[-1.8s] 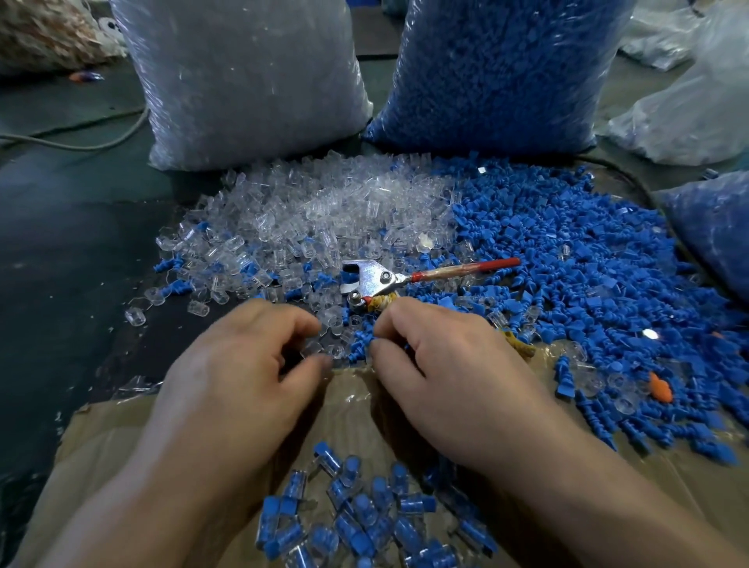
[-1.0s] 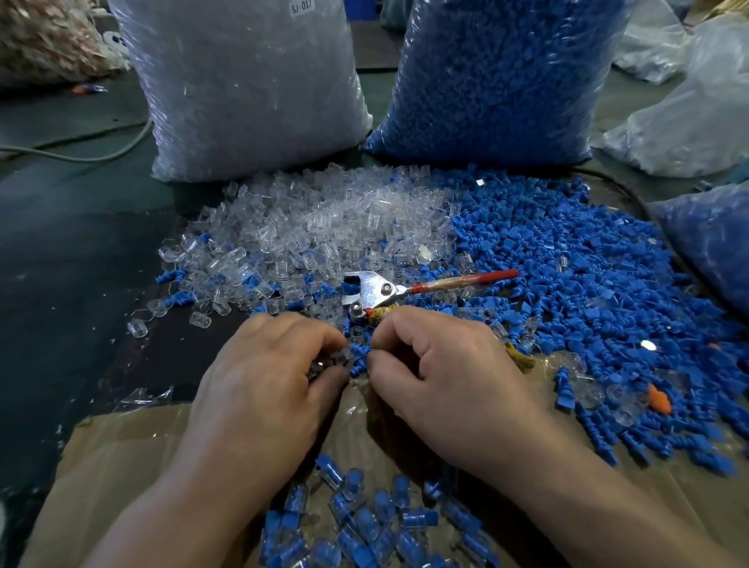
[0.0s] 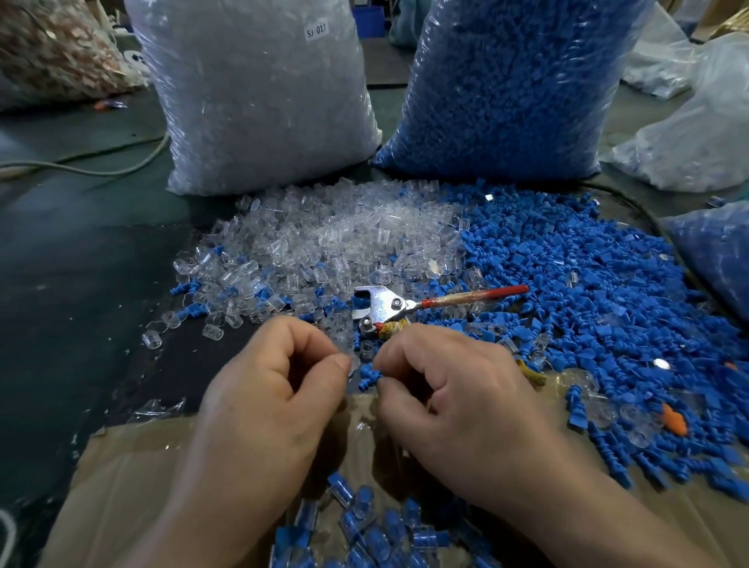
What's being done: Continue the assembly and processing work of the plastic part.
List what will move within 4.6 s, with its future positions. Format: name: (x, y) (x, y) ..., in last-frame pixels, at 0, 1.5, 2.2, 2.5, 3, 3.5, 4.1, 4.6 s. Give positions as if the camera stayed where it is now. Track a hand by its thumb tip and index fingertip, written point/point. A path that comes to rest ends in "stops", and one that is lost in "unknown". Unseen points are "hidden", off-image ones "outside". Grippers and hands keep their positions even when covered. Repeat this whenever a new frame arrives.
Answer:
red and yellow handled pliers: (419, 308) (427, 295) (399, 344) (400, 343) (419, 315) stops
blue and clear plastic part: (352, 362) (324, 333) (315, 326) (314, 331) (355, 359) (374, 357) (366, 404) hidden
left hand: (347, 363)/(339, 342) (323, 346)/(326, 334) (308, 350)/(313, 332) (312, 346)/(319, 334) (348, 364)/(351, 344) (361, 363)/(376, 336) (358, 403)/(363, 391) (348, 395)/(329, 404)
right hand: (372, 384)/(386, 392) (446, 329)/(439, 282) (431, 393)/(402, 317) (417, 390)/(394, 331) (416, 350)/(436, 296) (387, 371)/(387, 363) (383, 396)/(402, 436) (355, 396)/(381, 359)

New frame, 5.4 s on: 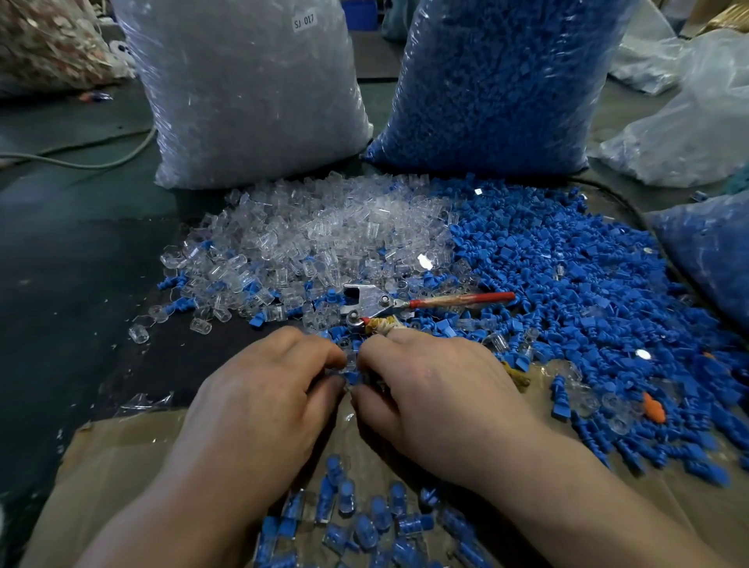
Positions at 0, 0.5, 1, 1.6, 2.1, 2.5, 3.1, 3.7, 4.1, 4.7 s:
red and yellow handled pliers: (406, 308) (406, 308) (406, 308) (406, 308) (406, 308) (406, 308) (406, 308) (406, 308) (406, 308) (398, 321)
blue and clear plastic part: hidden hidden hidden hidden hidden hidden (343, 343) (343, 355) (344, 362) (328, 345)
left hand: (341, 381)/(349, 367) (335, 360)/(321, 328) (349, 365)/(311, 351) (337, 356)/(331, 350) (350, 356)/(353, 359) (328, 357)/(328, 337) (337, 359)/(335, 337) (354, 366)/(362, 345) (349, 371)/(341, 355) (329, 356)/(329, 342)
right hand: (340, 379)/(368, 377) (370, 347)/(377, 342) (375, 329)/(364, 332) (368, 348)/(359, 319) (373, 373)/(353, 365) (376, 349)/(363, 332) (369, 341)/(350, 310) (358, 374)/(335, 346) (374, 361)/(356, 305) (402, 356)/(413, 291)

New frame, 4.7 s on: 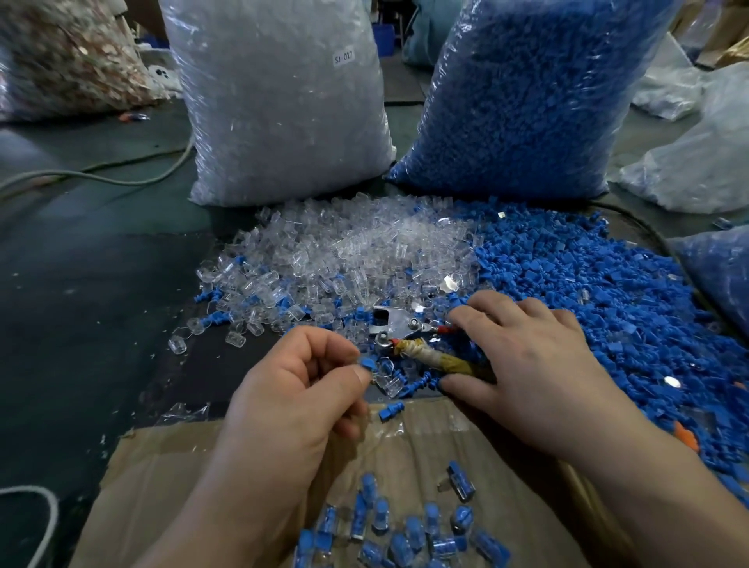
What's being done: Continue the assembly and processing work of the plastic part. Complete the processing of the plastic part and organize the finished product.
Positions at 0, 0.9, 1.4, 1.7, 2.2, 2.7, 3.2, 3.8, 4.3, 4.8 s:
red and yellow handled pliers: (428, 341) (421, 354) (433, 354) (451, 334) (454, 326) stops
blue and clear plastic part: (367, 363) (345, 344) (353, 341) (365, 353) (397, 369) (405, 367) (386, 413) (364, 466) stops
left hand: (363, 373)/(367, 360) (337, 354)/(341, 337) (341, 349)/(342, 332) (353, 364)/(357, 349) (390, 380)/(394, 359) (396, 370)/(393, 387) (370, 449)/(370, 432) (364, 378)/(350, 340) (348, 359)/(355, 334) (408, 384)/(384, 333)
right hand: (432, 375)/(441, 310) (439, 396)/(421, 327) (439, 396)/(427, 339) (447, 369)/(461, 314) (401, 374)/(412, 376) (399, 371)/(415, 406) (374, 410)/(368, 391) (412, 364)/(412, 377) (420, 354)/(418, 357) (408, 362)/(404, 356)

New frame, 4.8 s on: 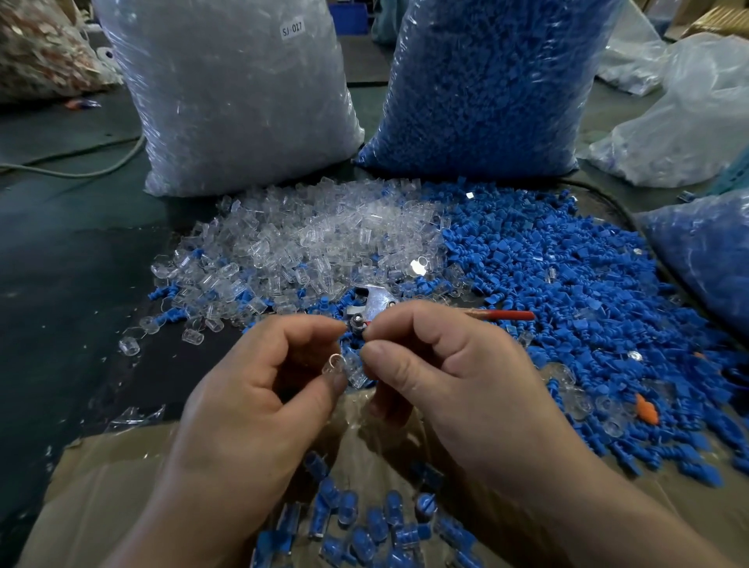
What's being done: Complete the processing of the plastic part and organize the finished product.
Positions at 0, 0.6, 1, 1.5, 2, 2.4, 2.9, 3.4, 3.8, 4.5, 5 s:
red and yellow handled pliers: (392, 305) (392, 305) (392, 305) (402, 325) (417, 303) (384, 343) (390, 347) (416, 316) (418, 308) (434, 309) (434, 309)
blue and clear plastic part: (335, 365) (341, 377) (348, 366) (342, 363) (311, 340) (304, 341) (308, 339) (314, 350) (340, 363) (355, 360) (353, 424)
left hand: (365, 377)/(340, 324) (354, 390)/(363, 320) (348, 374)/(367, 354) (360, 383)/(328, 356) (305, 366)/(308, 338) (304, 354)/(307, 326) (310, 361)/(306, 321) (304, 363)/(306, 345) (334, 366)/(337, 344) (341, 347)/(347, 388) (354, 414)/(350, 411)
right hand: (363, 353)/(359, 348) (347, 372)/(360, 375) (353, 369)/(356, 375) (382, 359)/(383, 284) (424, 335)/(428, 284) (405, 381)/(400, 317) (402, 386)/(389, 326) (425, 353)/(430, 290) (392, 336)/(406, 297) (356, 372)/(379, 398) (369, 394)/(391, 395)

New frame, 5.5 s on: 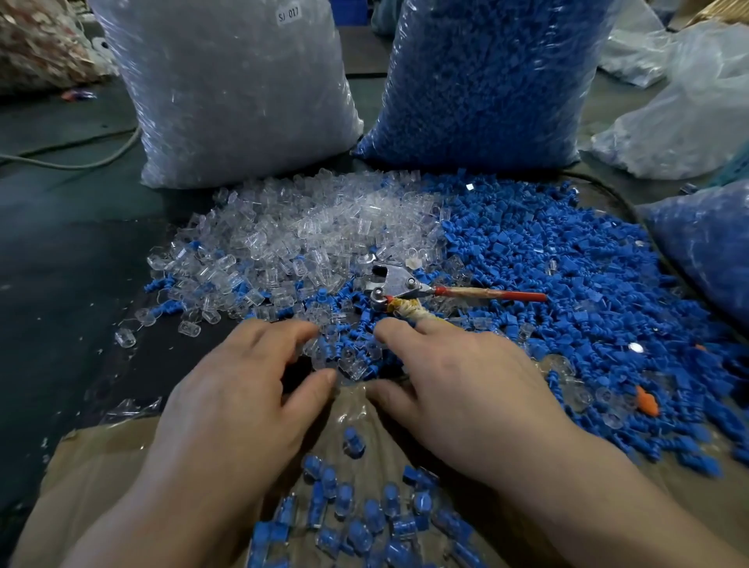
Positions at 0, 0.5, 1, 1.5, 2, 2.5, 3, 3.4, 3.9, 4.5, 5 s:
blue and clear plastic part: hidden hidden hidden (311, 349) (316, 346) (322, 342) (339, 353) (338, 350) (341, 351) (331, 352) (319, 342)
left hand: (340, 371)/(330, 323) (348, 377)/(349, 354) (337, 382)/(346, 348) (332, 362)/(322, 334) (338, 360)/(300, 358) (321, 359)/(313, 343) (354, 352)/(331, 339) (340, 368)/(342, 338) (333, 360)/(339, 357) (335, 378)/(328, 340) (316, 361)/(317, 348)
right hand: (353, 374)/(366, 330) (361, 364)/(354, 351) (352, 360)/(362, 365) (362, 363)/(356, 360) (366, 354)/(364, 354) (375, 365)/(357, 357) (342, 356)/(342, 354) (344, 355)/(336, 349) (347, 355)/(336, 346) (351, 373)/(336, 338) (425, 332)/(433, 278)

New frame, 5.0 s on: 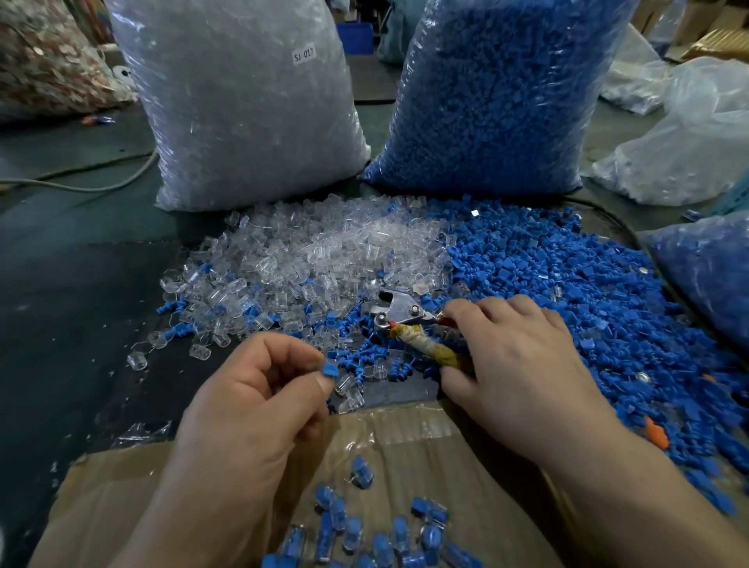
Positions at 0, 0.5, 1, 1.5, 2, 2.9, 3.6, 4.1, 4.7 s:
red and yellow handled pliers: (431, 328) (395, 362) (391, 370) (427, 330) (425, 335) stops
blue and clear plastic part: (330, 369) (313, 356) (308, 358) (337, 385) (363, 384) (381, 501) stops
left hand: (325, 386)/(327, 374) (315, 372)/(308, 347) (306, 385)/(305, 354) (326, 393)/(334, 382) (353, 384)/(356, 371) (359, 466)/(361, 461) (349, 406)/(354, 391) (325, 387)/(351, 352) (345, 390)/(348, 345)
right hand: (432, 358)/(440, 304) (415, 400)/(398, 332) (404, 410)/(392, 360) (417, 360)/(439, 311) (365, 382)/(378, 388) (360, 427)/(388, 425) (337, 401)/(350, 379) (362, 382)/(364, 381) (347, 384)/(345, 365)

